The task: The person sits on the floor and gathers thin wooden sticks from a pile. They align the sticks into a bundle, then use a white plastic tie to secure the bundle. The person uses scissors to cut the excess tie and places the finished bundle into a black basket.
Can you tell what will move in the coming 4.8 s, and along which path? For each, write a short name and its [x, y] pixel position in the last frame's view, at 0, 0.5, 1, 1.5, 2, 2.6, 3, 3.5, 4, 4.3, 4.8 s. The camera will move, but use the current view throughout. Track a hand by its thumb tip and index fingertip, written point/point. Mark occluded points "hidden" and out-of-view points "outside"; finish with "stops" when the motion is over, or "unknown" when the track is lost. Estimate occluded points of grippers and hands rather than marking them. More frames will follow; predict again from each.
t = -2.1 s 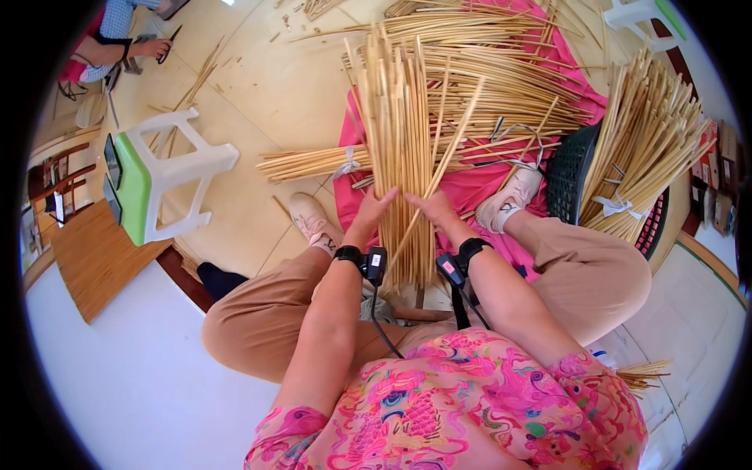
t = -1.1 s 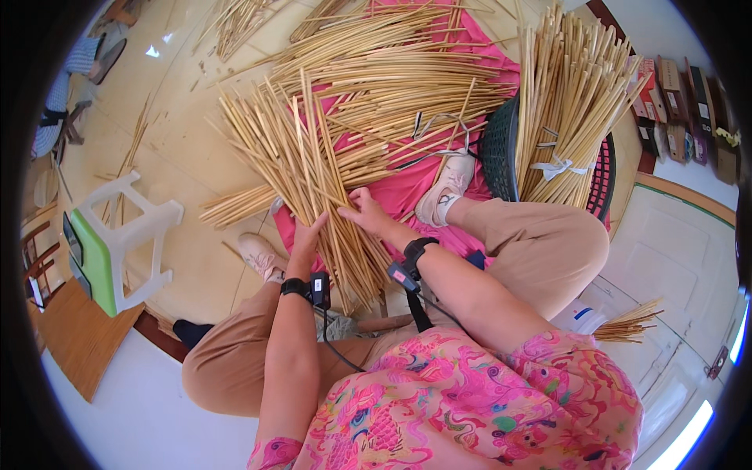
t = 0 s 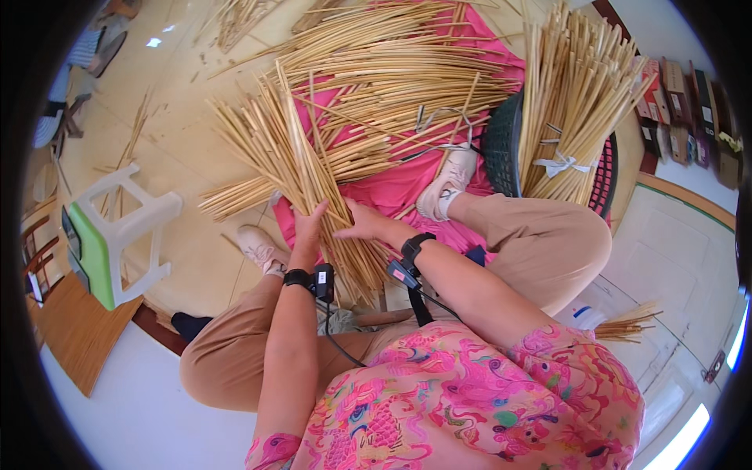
white and gray plastic tie: [447, 122] [447, 122] [448, 143] [425, 159] [405, 156] [407, 148] [406, 151] [406, 151] [406, 154] [386, 172] [372, 184]
left hand: [327, 200]/[312, 191] [310, 201]/[306, 194] [286, 202]/[308, 196] [303, 206]/[315, 203] [311, 205]/[324, 205] [324, 204]/[336, 205] [323, 208]/[335, 208] [319, 209]/[332, 210] [312, 207]/[322, 203] [285, 212]/[293, 205] [281, 222]/[285, 221]
right hand: [336, 233]/[339, 195] [423, 158]/[429, 151] [419, 157]/[427, 145] [406, 174]/[407, 173] [350, 202]/[346, 208] [341, 206]/[337, 214] [338, 206]/[334, 215] [334, 207]/[330, 216] [338, 199]/[333, 206] [373, 174]/[362, 178] [388, 163]/[378, 172]

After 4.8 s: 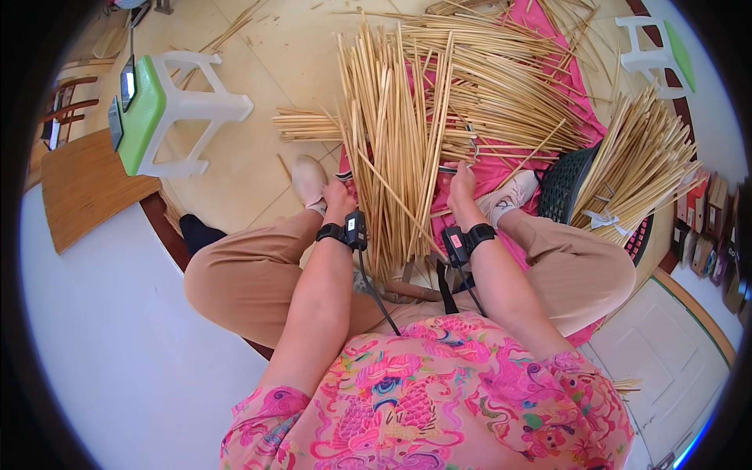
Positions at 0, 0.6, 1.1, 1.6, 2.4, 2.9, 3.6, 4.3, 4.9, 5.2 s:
bundle of thin wooden sticks: [394, 164] [394, 164] [392, 154] [392, 158] [392, 147] [392, 145] [382, 152] [385, 153] stops
white and gray plastic tie: [447, 170] [439, 163] [417, 165] [422, 163] [420, 138] [409, 156] [373, 153] [381, 154] [388, 152] [391, 152]
left hand: [339, 172]/[343, 172] [339, 164]/[348, 164] [352, 162]/[362, 160] [351, 155]/[360, 161] [358, 146]/[369, 151] [379, 140]/[392, 144] [400, 159]/[410, 164] [401, 164]/[402, 161] [390, 157]/[382, 150] [393, 153]/[383, 153]
right hand: [462, 160]/[449, 164] [421, 166]/[426, 169] [401, 181]/[410, 182] [414, 168]/[421, 171] [411, 151]/[415, 155] [410, 171]/[408, 167] [377, 169]/[382, 166] [405, 165]/[405, 154] [396, 160]/[397, 160] [400, 150]/[402, 150]

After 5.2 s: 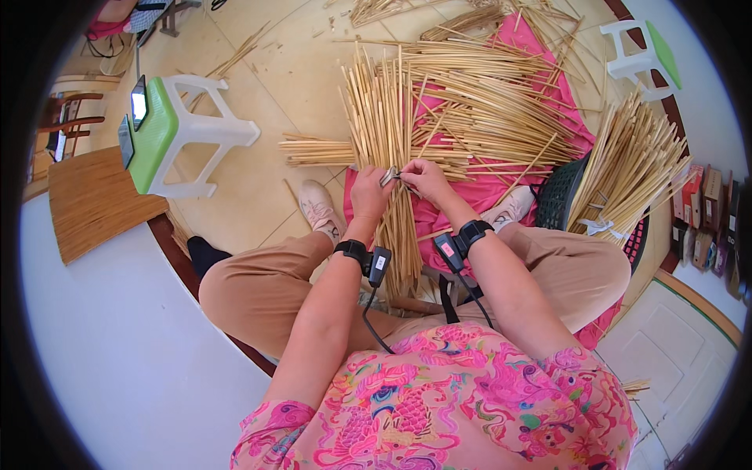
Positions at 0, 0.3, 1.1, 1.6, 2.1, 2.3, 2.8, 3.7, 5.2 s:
bundle of thin wooden sticks: [390, 176] [388, 175] [390, 181] [386, 187] [390, 187] [393, 189] [392, 188] [405, 177] [417, 182]
white and gray plastic tie: [391, 176] [386, 171] [396, 181] [395, 184] [399, 189] [397, 194] [393, 198] [410, 175] [419, 181]
left hand: [393, 177]/[384, 177] [376, 178]/[371, 181] [359, 170]/[362, 183] [366, 174]/[364, 186] [389, 180]/[373, 178] [395, 185]/[386, 190] [395, 192]/[389, 189] [388, 165]/[389, 177] [410, 191]/[409, 181]
right hand: [399, 174]/[402, 174] [406, 167]/[412, 166] [446, 148]/[440, 159] [458, 143]/[457, 158] [421, 183]/[440, 180] [405, 200]/[426, 194] [388, 206]/[389, 184] [441, 159]/[435, 171] [410, 181]/[413, 188]

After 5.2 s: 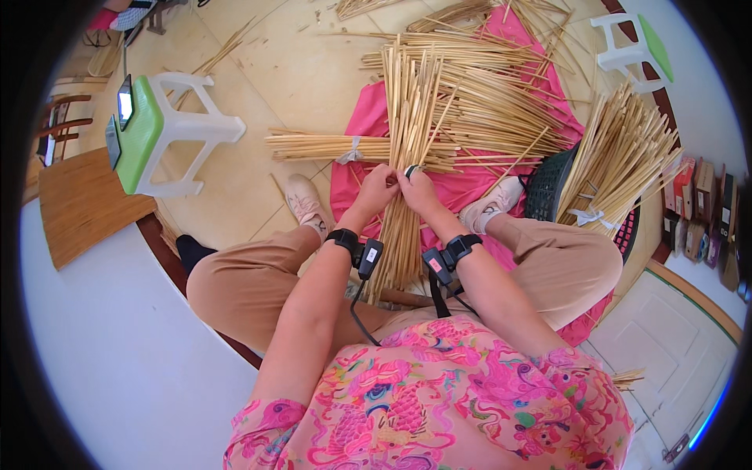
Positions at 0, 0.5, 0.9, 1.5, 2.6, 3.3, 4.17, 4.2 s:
bundle of thin wooden sticks: [405, 174] [403, 172] [403, 175] [402, 170] [395, 167] [403, 163] stops
white and gray plastic tie: [408, 173] [402, 162] [407, 167] [380, 171] [393, 166] [394, 174] [393, 165] [393, 165]
left hand: [399, 182]/[398, 173] [395, 169]/[401, 174] [392, 167]/[393, 178] [404, 180]/[407, 169] [388, 170]/[393, 173] [396, 181]/[397, 179] [389, 178]/[389, 170] [390, 178]/[389, 170]
right hand: [398, 172]/[402, 180] [415, 159]/[413, 173] [430, 151]/[424, 163] [392, 160]/[389, 157] [406, 182]/[409, 177] [393, 169]/[389, 164] [399, 169]/[402, 166] [399, 169]/[404, 166]

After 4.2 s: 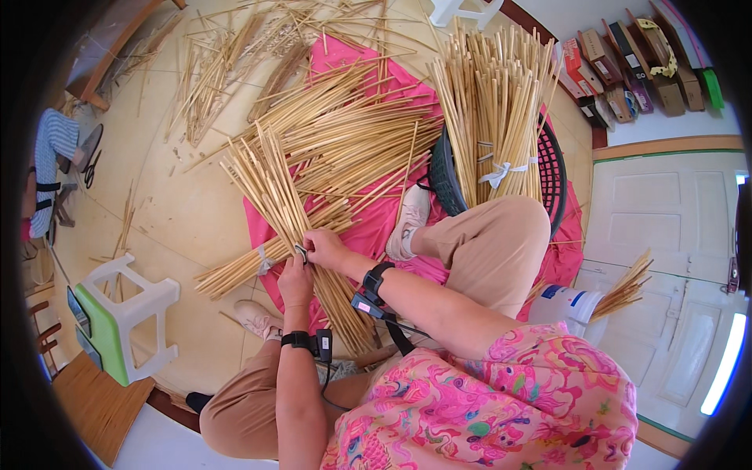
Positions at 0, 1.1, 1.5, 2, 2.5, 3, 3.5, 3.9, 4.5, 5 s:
bundle of thin wooden sticks: [302, 244] [291, 245] [252, 248] [260, 252] [282, 284] [319, 256] [309, 248] [298, 241] [322, 246] [322, 245]
white and gray plastic tie: [301, 251] [292, 267] [267, 268] [281, 280] [313, 308] [326, 288] [320, 273] [301, 244] [323, 248] [330, 242]
left hand: [306, 264]/[301, 258] [280, 251]/[289, 244] [245, 262]/[238, 242] [266, 283]/[248, 240] [306, 299]/[297, 288] [341, 270]/[317, 240] [326, 252]/[311, 229] [269, 212]/[278, 213] [321, 256]/[299, 252] [334, 256]/[296, 247]
right hand: [308, 251]/[309, 247] [285, 247]/[305, 235] [266, 293]/[271, 224] [293, 302]/[278, 224] [311, 307]/[293, 255] [326, 285]/[306, 229] [319, 275]/[306, 232] [309, 270]/[306, 219] [331, 255]/[335, 239] [333, 218]/[334, 225]

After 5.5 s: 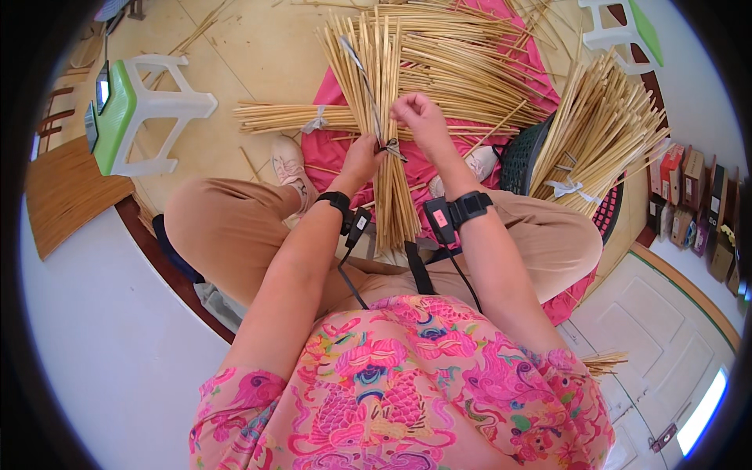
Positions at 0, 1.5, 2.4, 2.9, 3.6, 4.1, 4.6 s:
white and gray plastic tie: [383, 141] [385, 139] [382, 118] [447, 138] [456, 138] stops
single thin wooden stick: hidden hidden hidden hidden [294, 137] [299, 129] [342, 101]
left hand: [386, 153]/[380, 145] [377, 156]/[374, 149] [335, 128]/[339, 136] [282, 134]/[285, 137] [324, 165]/[304, 165] [315, 144]/[312, 155] [362, 118]/[352, 123]
right hand: [397, 101]/[394, 104] [395, 150]/[398, 144] [428, 114]/[417, 133] [481, 114]/[472, 121] [467, 179]/[460, 174] [444, 175]/[439, 171] [439, 177]/[436, 170]

